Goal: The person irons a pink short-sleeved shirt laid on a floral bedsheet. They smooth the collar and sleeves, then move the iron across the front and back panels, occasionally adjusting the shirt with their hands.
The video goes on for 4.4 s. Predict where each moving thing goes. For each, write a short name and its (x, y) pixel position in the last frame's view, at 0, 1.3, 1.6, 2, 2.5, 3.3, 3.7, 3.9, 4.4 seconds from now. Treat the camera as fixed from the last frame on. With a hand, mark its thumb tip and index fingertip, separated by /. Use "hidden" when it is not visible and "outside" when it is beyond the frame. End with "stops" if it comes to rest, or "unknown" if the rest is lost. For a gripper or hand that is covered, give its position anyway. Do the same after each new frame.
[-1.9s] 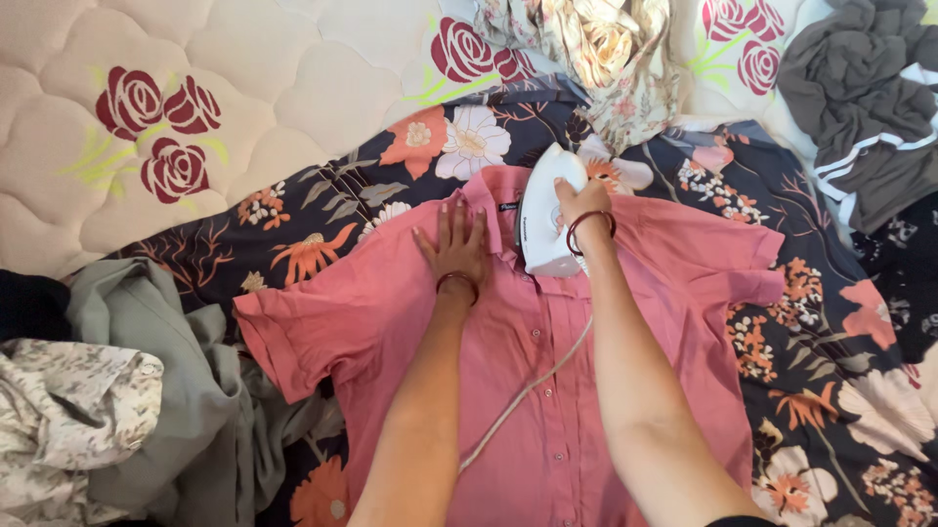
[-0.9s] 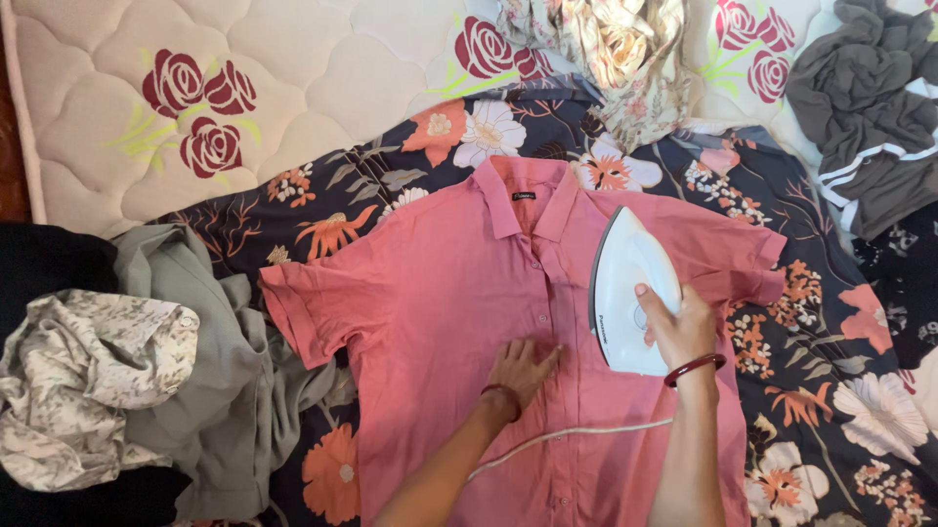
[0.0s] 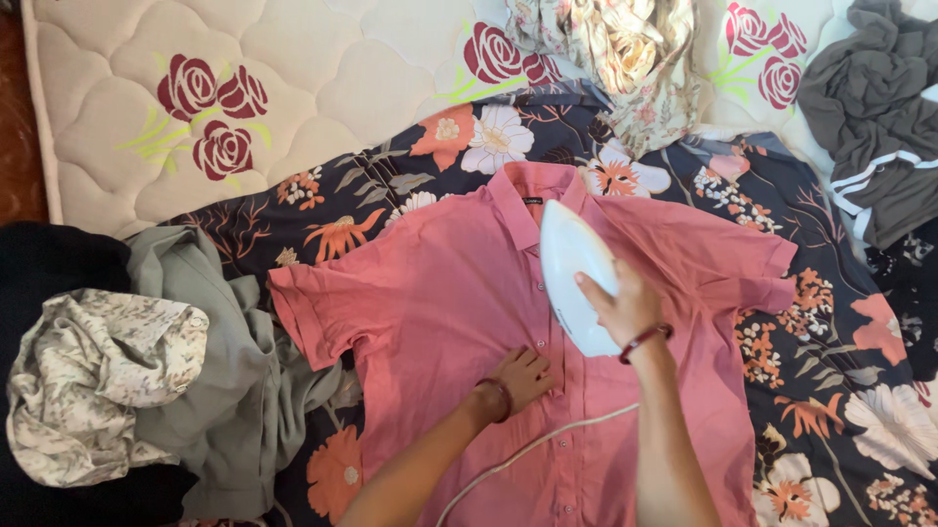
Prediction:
white electric iron: (582, 278) (519, 219) (492, 281) (405, 274) (386, 291) (401, 277) (409, 309) (396, 280) (431, 303)
pink short-sleeved shirt: (545, 356) (532, 374) (532, 374) (530, 362) (524, 366) (531, 369) (532, 368) (542, 359) (517, 372)
left hand: (539, 391)/(547, 380) (507, 396)/(520, 377) (352, 338)/(332, 349) (317, 344)/(300, 349) (292, 370)/(275, 391) (304, 299)/(298, 300) (287, 258)/(287, 269) (335, 292)/(304, 302) (282, 290)/(278, 286)
right hand: (577, 277)/(599, 281) (510, 198)/(531, 201) (484, 264)/(506, 272) (394, 266)/(418, 251) (371, 291)/(390, 267) (384, 277)/(403, 256) (405, 326)/(412, 298) (388, 289)/(402, 264) (431, 313)/(437, 284)

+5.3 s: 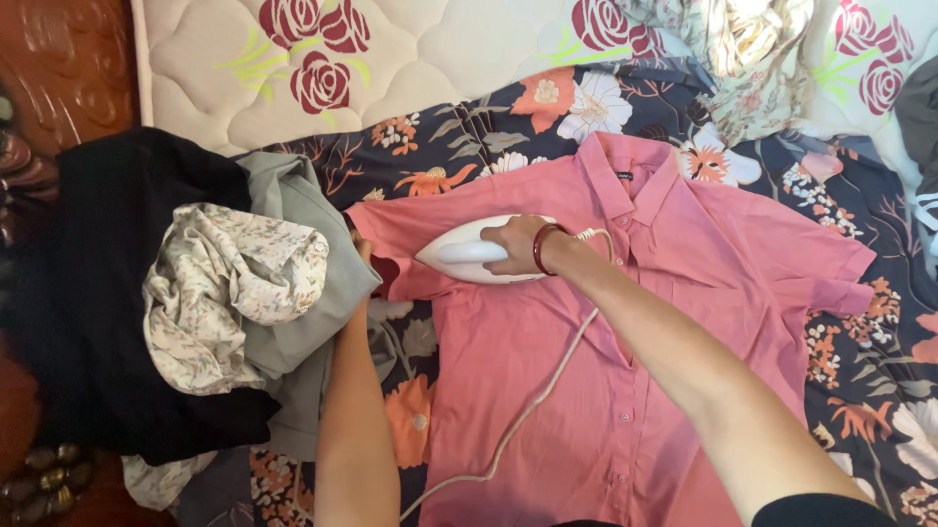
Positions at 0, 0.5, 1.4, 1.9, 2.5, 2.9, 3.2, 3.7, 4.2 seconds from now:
white electric iron: (485, 250) (471, 228) (461, 240) (525, 212) (476, 228) (465, 239) (472, 259) (454, 277) (453, 267)
left hand: (366, 255)/(351, 248) (417, 279)/(405, 288) (389, 312)/(387, 324) (393, 311)/(392, 319) (387, 307)/(390, 305) (385, 313)/(383, 299) (381, 313)/(381, 300) (388, 311)/(384, 295) (396, 306)/(389, 300)
right hand: (491, 265)/(490, 239) (470, 243)/(473, 221) (462, 254)/(465, 226) (524, 223)/(529, 202) (483, 250)/(480, 225) (466, 252)/(469, 227) (481, 271)/(479, 248) (444, 294)/(451, 268) (442, 274)/(456, 254)

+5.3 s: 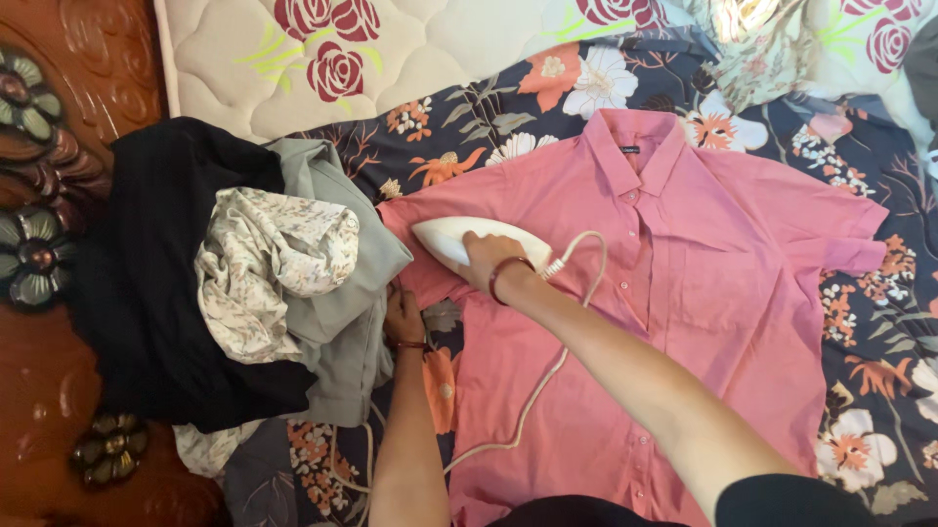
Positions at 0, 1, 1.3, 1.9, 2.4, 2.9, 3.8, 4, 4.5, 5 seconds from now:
white electric iron: (478, 252) (447, 206) (471, 229) (463, 212) (573, 168) (559, 264) (580, 217) (576, 293) (660, 505) (529, 430)
left hand: (406, 290)/(404, 281) (408, 285)/(405, 279) (407, 288)/(405, 277) (403, 290)/(401, 281) (402, 287)/(400, 283) (401, 269)/(396, 268) (523, 436)/(498, 405) (511, 460)/(498, 434) outside (482, 509)/(482, 499)
right hand: (457, 261)/(471, 247) (428, 217)/(442, 203) (462, 239)/(471, 218) (456, 217)/(463, 194) (571, 158)/(591, 144) (561, 276)/(572, 250) (574, 210)/(597, 191) (568, 291)/(591, 271) (684, 499)/(679, 501) (541, 423)/(536, 420)

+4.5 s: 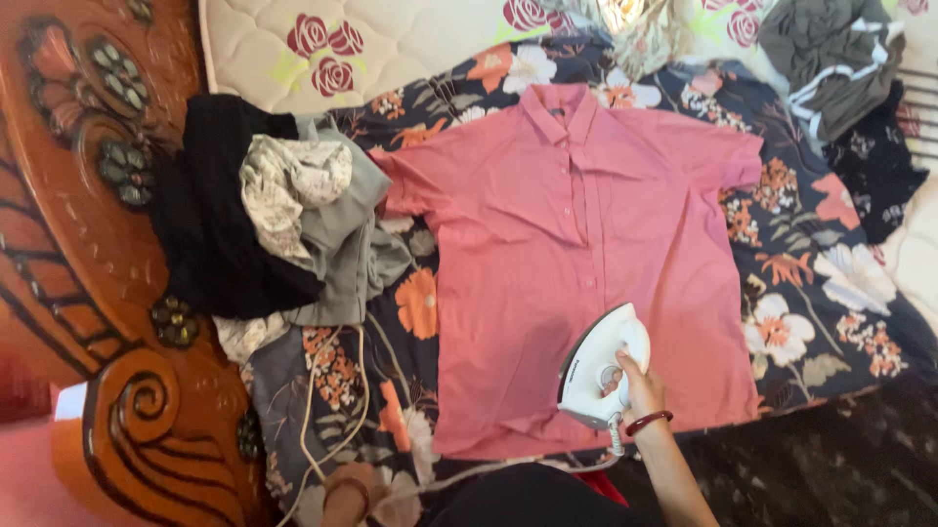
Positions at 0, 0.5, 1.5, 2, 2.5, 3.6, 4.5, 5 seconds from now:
white electric iron: (604, 366) (493, 333) (486, 397) (501, 318) (528, 401) (532, 368) (524, 394) (485, 402)
left hand: (391, 486)/(369, 487) (461, 413)/(461, 406) (489, 416)/(485, 390) (508, 324)/(492, 306) (532, 417)/(534, 382) (540, 388)/(535, 367) (535, 421)/(525, 409) (443, 413)/(434, 417)
right hand: (620, 354)/(619, 360) (501, 324)/(498, 325) (580, 500)/(570, 471) (617, 508)/(616, 484) (628, 501)/(628, 483) (621, 449)/(628, 450) (544, 426)/(536, 427) (491, 410)/(490, 413)

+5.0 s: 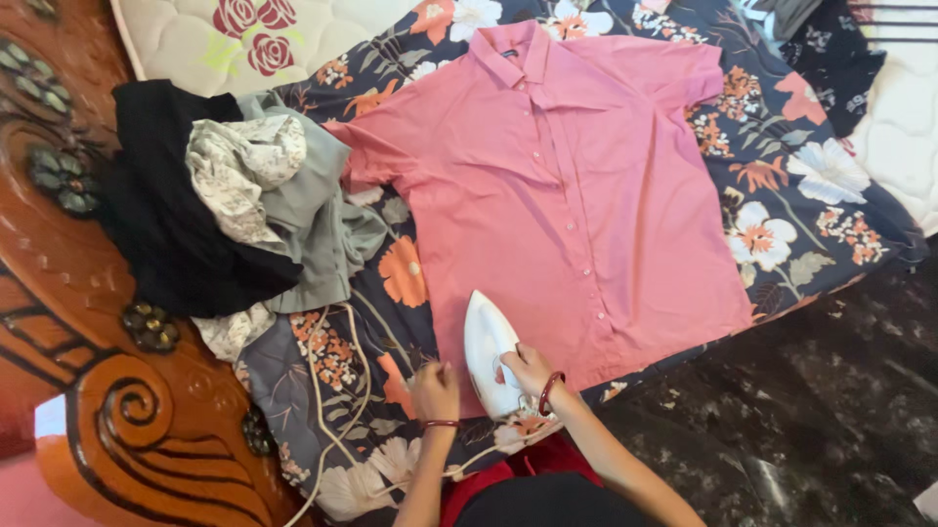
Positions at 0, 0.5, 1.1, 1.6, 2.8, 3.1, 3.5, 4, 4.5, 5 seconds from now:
white electric iron: (495, 353) (467, 253) (464, 351) (477, 255) (509, 213) (464, 203) (460, 191) (465, 234) (508, 216) (524, 205)
pink short-sleeved shirt: (566, 209) (584, 212) (573, 209) (575, 220) (574, 220) (574, 217) (568, 219) (568, 214) (566, 217) (558, 220)
left hand: (455, 369)/(448, 374) (465, 402)/(458, 399) (465, 410)/(459, 408) (450, 404)/(442, 404) (443, 246)/(424, 252) (433, 271)/(429, 271) (437, 277)/(426, 278) (433, 274)/(425, 268) stops
right hand: (503, 359)/(503, 363) (464, 251)/(471, 251) (463, 357)/(476, 343) (472, 258)/(487, 257) (506, 214)/(519, 213) (460, 206)/(473, 204) (451, 197)/(468, 189) (458, 242)/(473, 231) (501, 223)/(520, 218) (515, 204)/(535, 200)

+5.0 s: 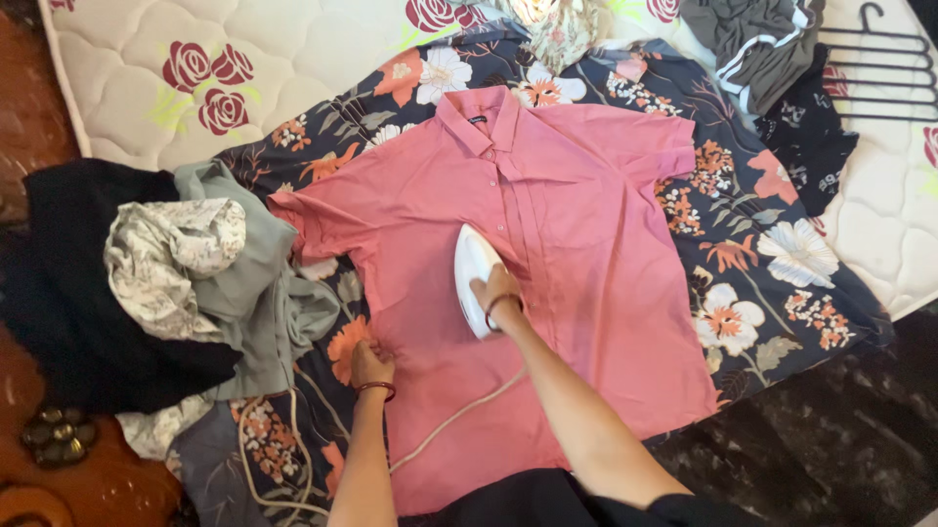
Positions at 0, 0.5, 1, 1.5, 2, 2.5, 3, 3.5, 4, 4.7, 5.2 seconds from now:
white electric iron: (482, 280) (532, 386) (502, 448) (521, 484) (474, 454) (455, 432) (438, 438) (419, 305) (428, 398) (385, 264) (370, 286)
pink short-sleeved shirt: (520, 285) (545, 273) (545, 273) (545, 273) (545, 273) (545, 273) (545, 273) (545, 273) (545, 273) (521, 239) (516, 225)
left hand: (388, 353)/(374, 343) (475, 456)/(434, 424) (479, 500)/(421, 490) outside (475, 458)/(480, 454) (453, 416)/(433, 426) (434, 424)/(415, 439) (413, 286)/(395, 301) (430, 392)/(409, 403) (402, 250)/(385, 265) (386, 280)/(368, 295)
right hand: (473, 280)/(494, 274) (520, 387)/(524, 404) (493, 466)/(497, 443) (530, 497)/(526, 464) (484, 492)/(466, 470) (589, 428)/(579, 389) (591, 422)/(567, 381) (588, 421)/(565, 380) (598, 426)/(556, 390) (407, 125)/(403, 115) (376, 133)/(365, 117)

